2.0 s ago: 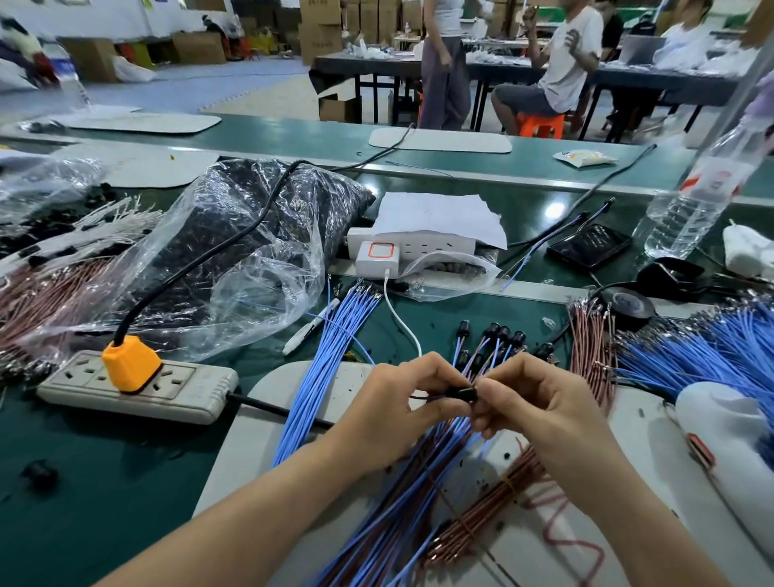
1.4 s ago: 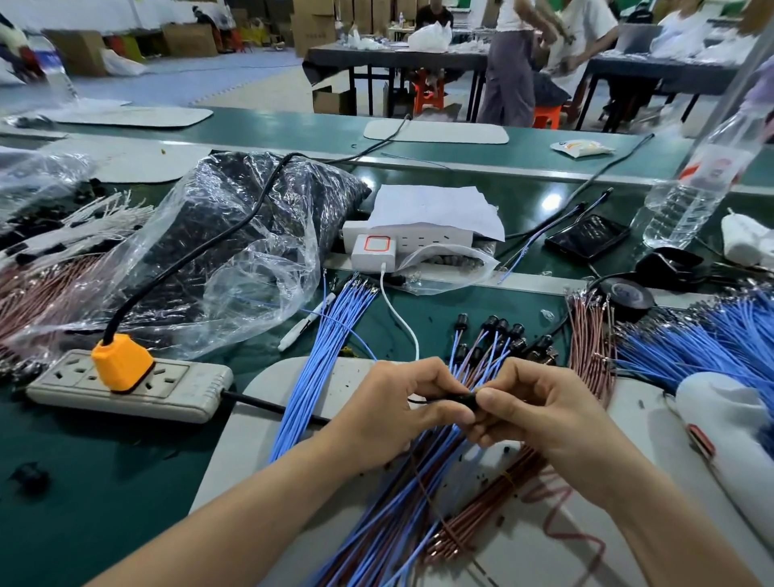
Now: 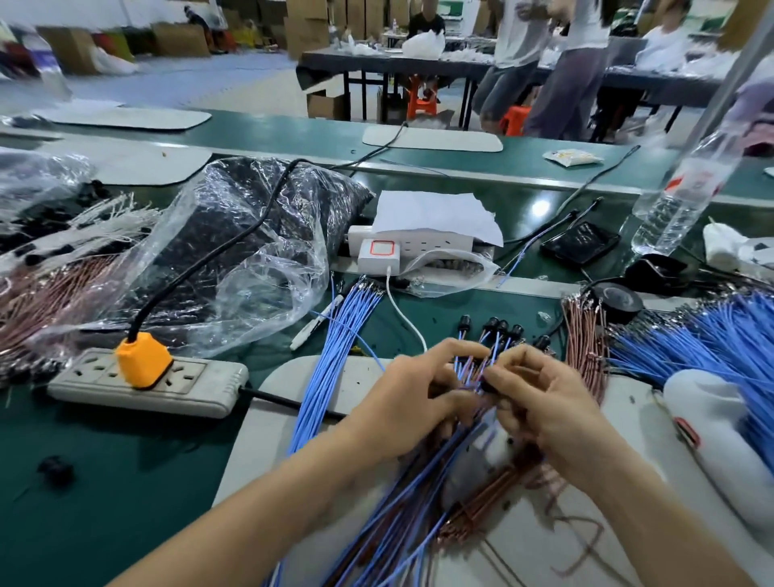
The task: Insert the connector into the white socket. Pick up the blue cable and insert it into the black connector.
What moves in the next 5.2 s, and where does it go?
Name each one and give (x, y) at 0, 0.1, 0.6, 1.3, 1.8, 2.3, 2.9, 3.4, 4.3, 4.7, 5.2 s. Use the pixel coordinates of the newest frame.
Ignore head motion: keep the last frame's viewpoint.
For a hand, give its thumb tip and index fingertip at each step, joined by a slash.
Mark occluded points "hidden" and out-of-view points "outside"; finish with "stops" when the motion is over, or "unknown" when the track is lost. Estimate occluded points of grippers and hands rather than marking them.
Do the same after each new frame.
black connector with blue and brown wires: (486, 381) (536, 357) hidden hidden hidden hidden hidden hidden hidden hidden hidden
small black connector: hidden hidden hidden hidden hidden hidden (426, 314) (448, 346) (458, 354) stops
blue cable: hidden hidden hidden (464, 338) (516, 321) (534, 353) (582, 357) (605, 358) (632, 347) (633, 371) (630, 403)
left hand: (476, 399)/(490, 361) (463, 383)/(487, 349) (360, 372)/(350, 362) (396, 384)/(387, 382) (299, 279)/(304, 290) (263, 289)/(271, 281) (428, 328)/(439, 306) (460, 358)/(458, 340) (465, 364)/(463, 349) stops
right hand: (485, 375)/(497, 379) (540, 341)/(545, 339) (485, 324)/(481, 315) (412, 353)/(390, 358) (627, 328)/(591, 319) (566, 318)/(530, 329) (563, 318)/(541, 343) (516, 344)/(536, 335) (606, 335)/(579, 333) (581, 343)/(548, 341) (579, 363)/(552, 357)

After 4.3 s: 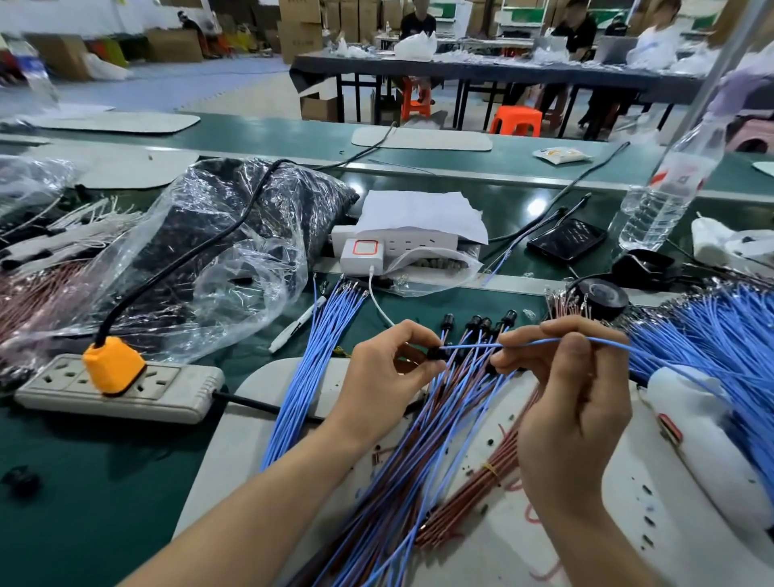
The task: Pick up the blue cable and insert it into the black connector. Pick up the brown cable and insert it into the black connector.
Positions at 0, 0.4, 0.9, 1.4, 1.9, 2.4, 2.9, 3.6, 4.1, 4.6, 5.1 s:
small black connector: (437, 353) (433, 354) (434, 353) (448, 364) (463, 354) (606, 342) (468, 352) (462, 359) (469, 362) (441, 335) (446, 345)
blue cable: (602, 341) (601, 366) (595, 399) (591, 410) (601, 404) (468, 319) (350, 332) (350, 322) (353, 314) (373, 309) (378, 310)
left hand: (444, 364)/(442, 348) (446, 363)/(441, 347) (448, 363)/(439, 346) (463, 373)/(452, 354) (451, 376)/(455, 359) (308, 330)/(333, 292) (445, 356)/(457, 348) (446, 359)/(457, 346) (448, 361)/(457, 354) (452, 345)/(451, 334) (460, 355)/(457, 346)
right hand: (577, 330)/(550, 328) (550, 338)/(516, 337) (547, 359)/(517, 353) (491, 342)/(462, 351) (464, 353)/(469, 332) (635, 332)/(666, 348) (458, 356)/(477, 340) (454, 364)/(458, 348) (466, 362)/(464, 346) (528, 374)/(552, 394) (534, 375)/(546, 392)

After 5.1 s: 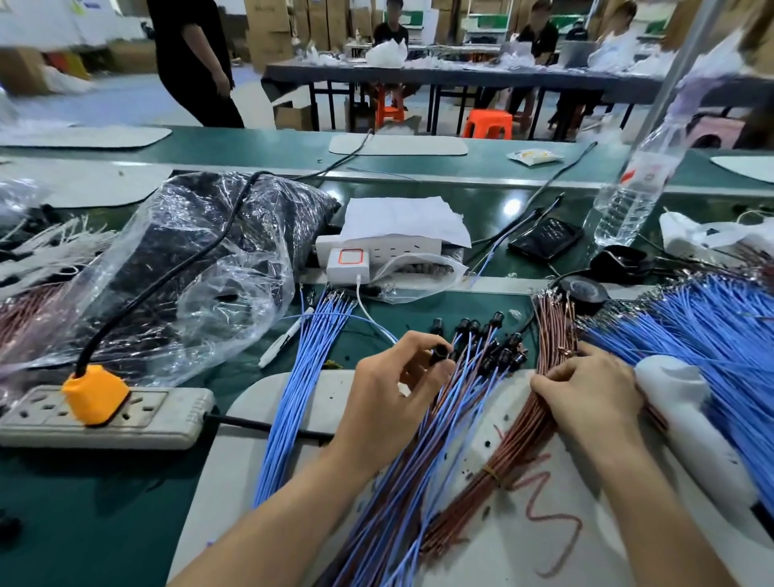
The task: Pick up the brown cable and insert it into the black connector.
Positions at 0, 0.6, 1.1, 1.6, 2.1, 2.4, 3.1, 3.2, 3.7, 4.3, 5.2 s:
small black connector: (439, 352) (445, 355) (487, 425) (483, 439) (447, 370) (449, 374) (457, 379) (458, 384) (430, 352) (337, 336) (418, 336)
blue cable: (369, 321) (372, 323) (376, 327) (378, 328) (371, 322) (374, 324) (370, 323) (371, 325) (360, 322) (388, 341) (364, 315)
brown cable: hidden (558, 373) (539, 390) (589, 334) (618, 311) (631, 324) (585, 398) (581, 414) (569, 358) (410, 458) (428, 454)
left hand: (453, 361)/(449, 352) (456, 363)/(454, 355) (500, 439)/(504, 421) (501, 449)/(499, 434) (455, 379)/(465, 361) (457, 384)/(466, 360) (469, 390)/(473, 355) (470, 393)/(472, 365) (451, 362)/(442, 352) (331, 307)/(334, 315) (440, 341)/(435, 333)
right hand: (524, 375)/(538, 391) (541, 355)/(542, 366) (511, 366)/(500, 387) (634, 312)/(601, 318) (572, 305)/(535, 297) (553, 316)/(522, 304) (486, 334)/(456, 328) (477, 346)/(442, 334) (433, 390)/(430, 378) (459, 550)/(461, 540) (415, 433)/(422, 430)

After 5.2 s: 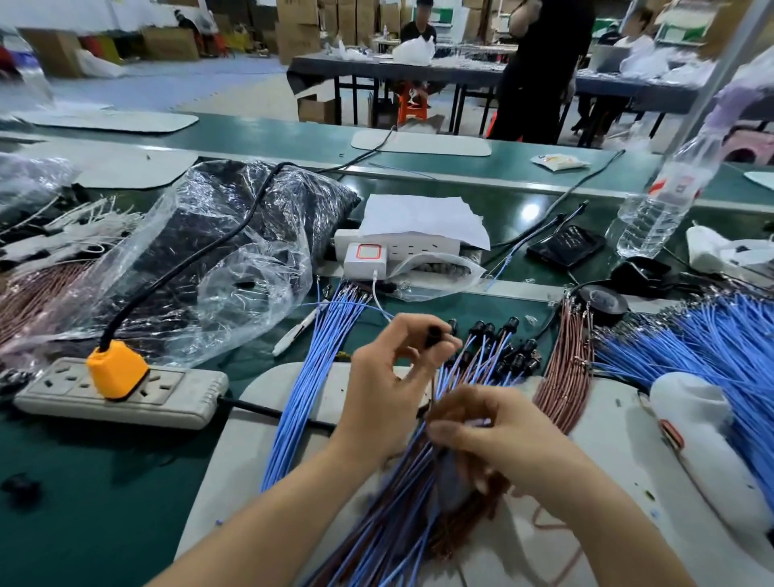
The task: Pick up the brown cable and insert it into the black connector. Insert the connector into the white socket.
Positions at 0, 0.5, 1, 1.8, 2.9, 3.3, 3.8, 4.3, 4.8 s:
small black connector: (433, 335) (473, 374) (476, 384) (450, 347) (443, 338) (460, 358) (467, 365) (474, 370) (474, 383)
blue cable: (381, 311) (389, 319) (387, 323) (378, 319) (374, 314) (378, 319) (373, 336) (354, 349) (356, 349)
brown cable: (437, 454) (442, 500) (439, 507) (363, 511) (365, 483) (368, 499) (368, 501) (361, 504) (361, 508)
left hand: (456, 342)/(451, 333) (482, 379)/(484, 357) (487, 387)/(484, 365) (468, 357)/(466, 346) (444, 354)/(450, 329) (453, 369)/(471, 348) (460, 375)/(480, 351) (476, 366)/(476, 360) (478, 385)/(471, 379)
right hand: (424, 432)/(430, 430) (464, 385)/(463, 372) (466, 388)/(466, 382) (450, 382)/(469, 385) (473, 312)/(471, 299) (485, 364)/(488, 350) (487, 365)/(481, 353) (488, 375)/(481, 367) (484, 385)/(483, 391)

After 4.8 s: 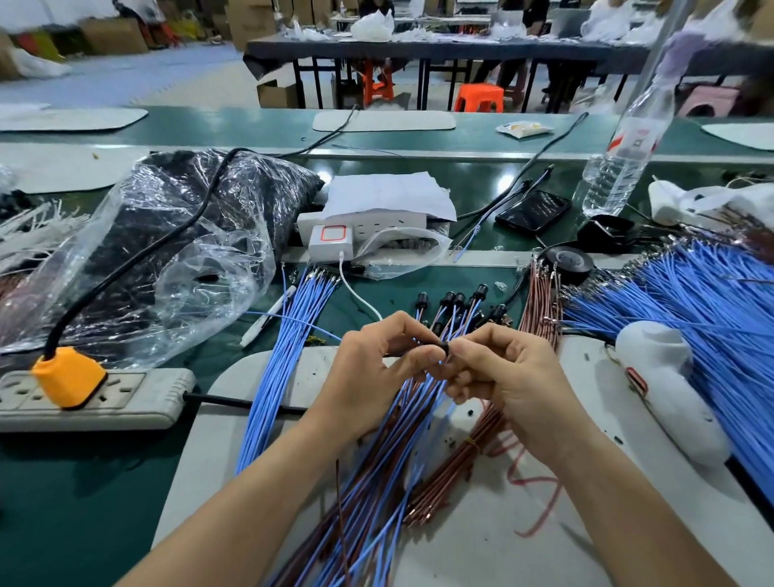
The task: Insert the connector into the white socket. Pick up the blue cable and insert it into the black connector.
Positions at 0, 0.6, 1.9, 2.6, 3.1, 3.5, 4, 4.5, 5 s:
small black connector: (443, 350) (439, 362) (613, 292) (492, 313) hidden hidden hidden hidden hidden
blue cable: (321, 329) (318, 326) (478, 330) hidden hidden hidden hidden hidden hidden
brown cable: (339, 484) (341, 488) (479, 334) hidden hidden hidden hidden hidden hidden
blue cable: hidden hidden hidden hidden hidden hidden hidden (272, 373) (292, 348)
left hand: (446, 351)/(440, 347) (451, 372)/(435, 364) (424, 347)/(442, 342) (199, 280)/(213, 275) (192, 282)/(212, 275) (234, 254)/(230, 281) (297, 333)/(278, 347) (275, 325)/(270, 335) (273, 293)/(305, 323)
right hand: (452, 350)/(452, 356) (449, 369)/(449, 370) (636, 280)/(597, 280) (495, 325)/(492, 288) (471, 350)/(460, 316) (475, 346)/(468, 323) (485, 332)/(478, 314) (294, 339)/(291, 357) (273, 367)/(270, 381)

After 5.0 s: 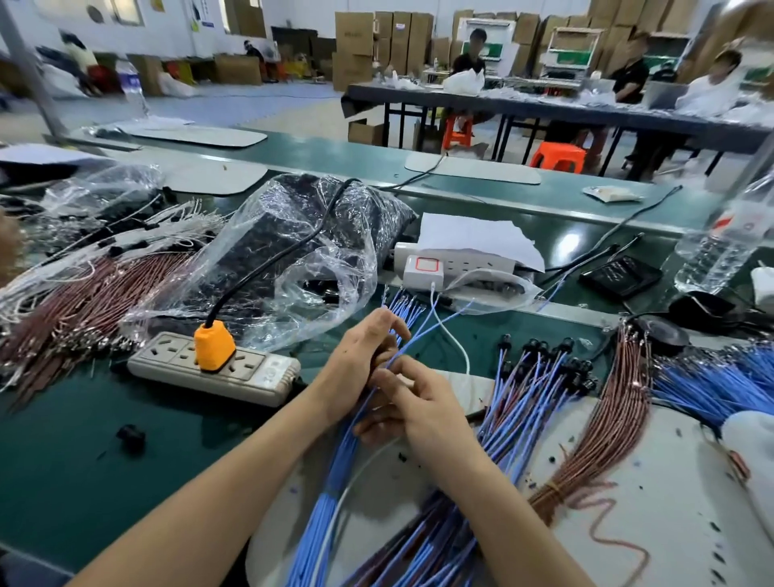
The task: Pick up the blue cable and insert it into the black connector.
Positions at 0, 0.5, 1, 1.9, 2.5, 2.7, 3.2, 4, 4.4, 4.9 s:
small black connector: hidden hidden (510, 370) (505, 372) (516, 372) (520, 378) (523, 384) (522, 374) (501, 365) (500, 366)
blue cable: (393, 358) (523, 332) (639, 353) (637, 366) (653, 366) (660, 367) (661, 365) (655, 367) (637, 355) (638, 360)
left hand: (389, 306)/(406, 338) (434, 347)/(434, 366) (502, 368)/(512, 373) (512, 383)/(525, 357) (524, 383)/(529, 362) (524, 388)/(530, 367) (524, 395)/(525, 375) (527, 379)/(520, 367) (506, 371)/(506, 358) (505, 370)/(508, 355)
right hand: (373, 372)/(368, 384) (571, 315)/(555, 319) (584, 353)/(565, 359) (578, 358)/(547, 366) (608, 355)/(573, 358) (621, 353)/(585, 355) (605, 356)/(572, 358) (548, 360)/(524, 355) (625, 352)/(626, 353) (668, 357)/(639, 354)

